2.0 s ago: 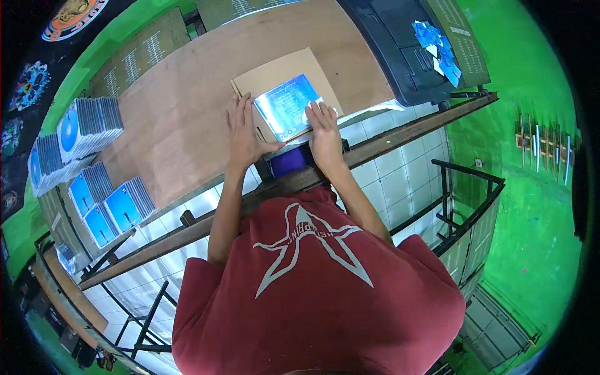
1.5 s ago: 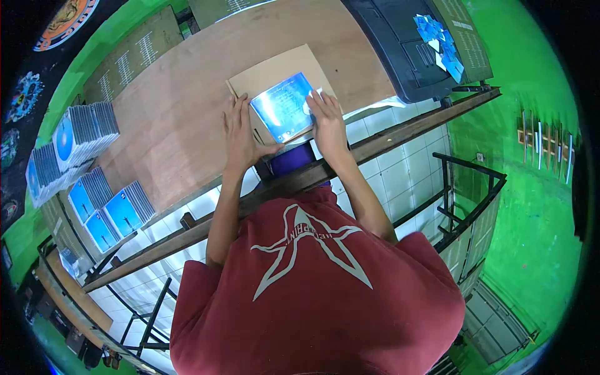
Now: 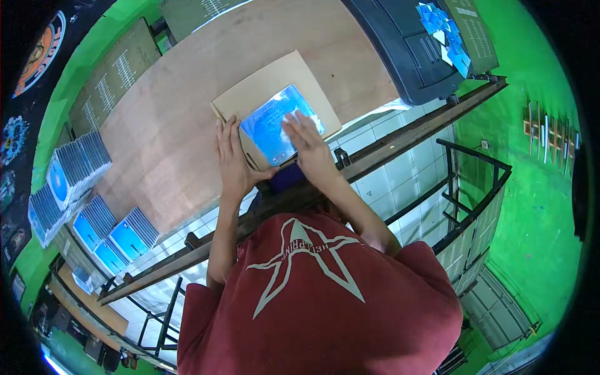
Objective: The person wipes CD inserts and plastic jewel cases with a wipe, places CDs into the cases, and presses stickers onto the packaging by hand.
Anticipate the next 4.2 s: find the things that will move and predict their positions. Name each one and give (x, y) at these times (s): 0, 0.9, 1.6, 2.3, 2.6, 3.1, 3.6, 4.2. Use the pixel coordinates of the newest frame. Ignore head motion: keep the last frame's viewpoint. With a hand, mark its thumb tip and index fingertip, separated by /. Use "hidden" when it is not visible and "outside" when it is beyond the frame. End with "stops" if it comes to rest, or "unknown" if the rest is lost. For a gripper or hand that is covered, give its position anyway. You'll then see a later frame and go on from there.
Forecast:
white wipe: (302, 126) (290, 136) (253, 135) (297, 136) (284, 156) (292, 141) (305, 119) (268, 129)
right hand: (300, 145)/(283, 121) (293, 152)/(273, 134) (261, 154)/(242, 137) (309, 148)/(286, 134) (285, 171)/(263, 159) (302, 157)/(285, 140) (314, 132)/(298, 113) (275, 145)/(259, 130)

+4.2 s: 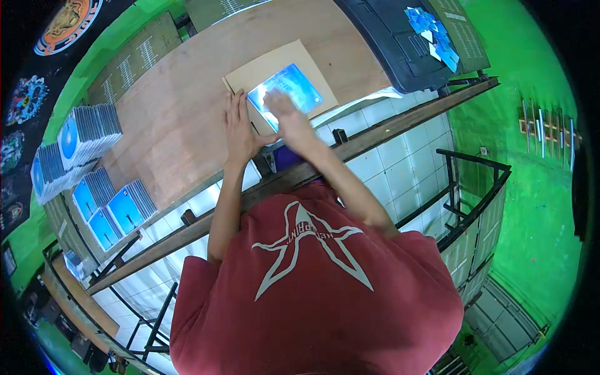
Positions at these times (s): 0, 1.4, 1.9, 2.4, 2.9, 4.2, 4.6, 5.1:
CD case with blue cover inserts: (285, 97) (299, 84) (275, 89) (276, 91) (267, 100) (270, 114) stops
white wipe: (272, 101) (345, 99) (280, 108) (280, 112) (257, 85) (255, 112) (261, 108) (295, 110)
left hand: (279, 134)/(245, 94) (310, 114)/(282, 51) (298, 125)/(259, 64) (295, 123)/(258, 67) (294, 127)/(251, 71) (266, 150)/(229, 107) stops
right hand: (277, 117)/(264, 101) (352, 109)/(350, 93) (298, 122)/(281, 100) (300, 124)/(278, 98) (278, 92)/(254, 72) (264, 136)/(242, 119) (267, 133)/(244, 118) (297, 132)/(280, 111)

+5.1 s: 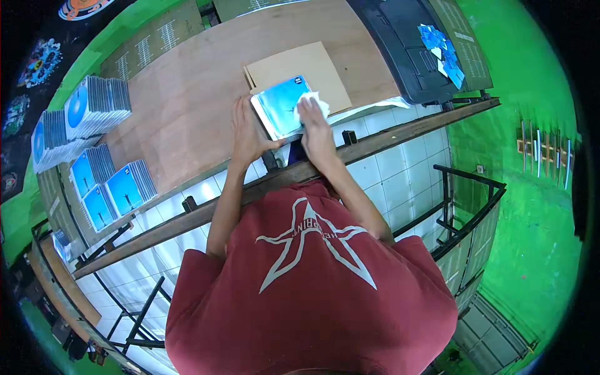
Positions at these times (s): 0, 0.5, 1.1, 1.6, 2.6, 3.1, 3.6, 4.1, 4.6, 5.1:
CD case with blue cover inserts: (285, 107) (286, 107) (291, 103) (291, 101) (220, 194) (133, 192) (124, 192) stops
white wipe: (311, 106) (341, 97) (406, 80) (404, 64) (405, 68) stops
left hand: (282, 141)/(250, 95) (283, 139)/(251, 97) (277, 138)/(261, 86) (280, 134)/(264, 84) (232, 225)/(184, 188) (184, 308)/(175, 291) outside (105, 276)/(116, 277) (102, 221)/(97, 216) (98, 212)/(82, 210)
right hand: (311, 128)/(298, 104) (348, 104)/(346, 94) (411, 80)/(413, 75) (404, 70)/(418, 69) (256, 201)/(192, 187) (150, 209)/(121, 191) (139, 210)/(112, 193) (138, 210)/(110, 191) (136, 208)/(109, 189) (134, 214)/(103, 189)

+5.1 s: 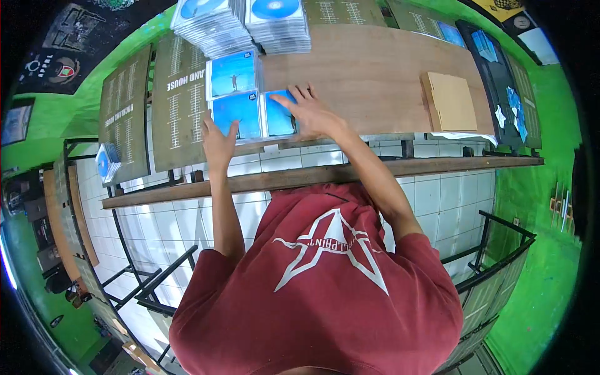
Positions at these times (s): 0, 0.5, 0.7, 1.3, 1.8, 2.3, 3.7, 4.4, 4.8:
clear jewel case with white backing: hidden hidden hidden (270, 7) outside (500, 89) (470, 104) (466, 98) (454, 104)
blue CD: hidden hidden hidden (271, 7) outside (500, 90) (470, 104) (466, 98) (453, 104)
left hand: (234, 120)/(208, 109) (231, 121)/(204, 116) (226, 121)/(198, 116) (268, 124)/(257, 108) (276, 116)/(265, 101) (456, 97)/(453, 80) (455, 118)/(461, 76) (456, 116)/(456, 74) (446, 122)/(449, 80)
right hand: (292, 140)/(271, 96) (289, 141)/(271, 97) (290, 136)/(271, 94) (287, 31)/outside (296, 10)/outside (477, 94)/(502, 88) (467, 122)/(474, 84) (462, 117)/(465, 84) (454, 127)/(445, 98)

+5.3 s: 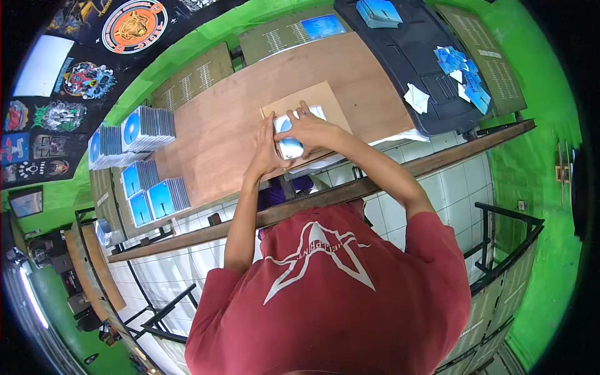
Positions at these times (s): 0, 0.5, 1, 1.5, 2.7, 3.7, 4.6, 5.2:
clear jewel case with white backing: (294, 134) (295, 110) (316, 116) (298, 120) (289, 125) (279, 134) (299, 132) (311, 126)
blue CD: (292, 137) (293, 105) (323, 114) (294, 122) (290, 125) (280, 132) (301, 132) (313, 128)
left hand: (291, 161)/(272, 112) (296, 148)/(268, 120) (326, 142)/(291, 111) (297, 158)/(285, 142) (298, 156)/(279, 96) (278, 166)/(247, 117) (315, 185)/(315, 160) (315, 153)/(316, 98)
right hand: (306, 157)/(276, 139) (286, 127)/(290, 91) (316, 103)/(316, 91) (286, 140)/(280, 118) (297, 156)/(291, 111) (300, 132)/(310, 115) (304, 118)/(296, 98) (324, 128)/(333, 108)

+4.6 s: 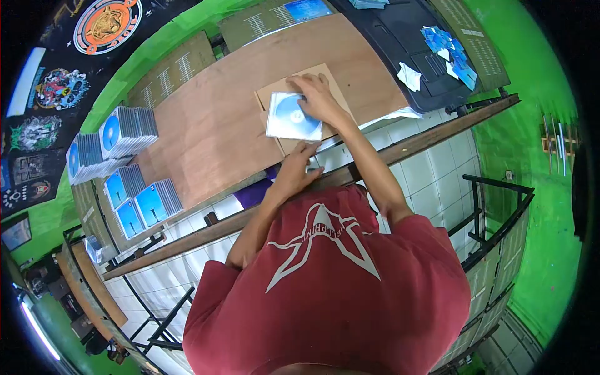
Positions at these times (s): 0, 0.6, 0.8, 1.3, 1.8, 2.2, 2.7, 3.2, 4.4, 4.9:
clear jewel case with white backing: (295, 116) (310, 109) (311, 106) (305, 109) (308, 109) (308, 108) (311, 107) (312, 109) (319, 106) (321, 104)
blue CD: (297, 116) (313, 110) (314, 106) (310, 108) (319, 104) (317, 104) (316, 103) (318, 106) (361, 67) (370, 55)
left hand: (319, 169)/(317, 143) (317, 136)/(315, 79) (318, 136)/(309, 73) (292, 139)/(262, 80) (265, 158)/(235, 116) (269, 152)/(237, 109) (303, 138)/(293, 90) (304, 139)/(292, 88) (305, 137)/(296, 85) (314, 128)/(299, 82)
right hand: (299, 101)/(291, 80) (325, 109)/(331, 89) (313, 106)/(314, 76) (319, 100)/(315, 75) (328, 101)/(330, 83) (328, 131)/(318, 110) (331, 122)/(319, 104) (330, 123)/(321, 107) (362, 91)/(362, 72) (359, 73)/(368, 60)

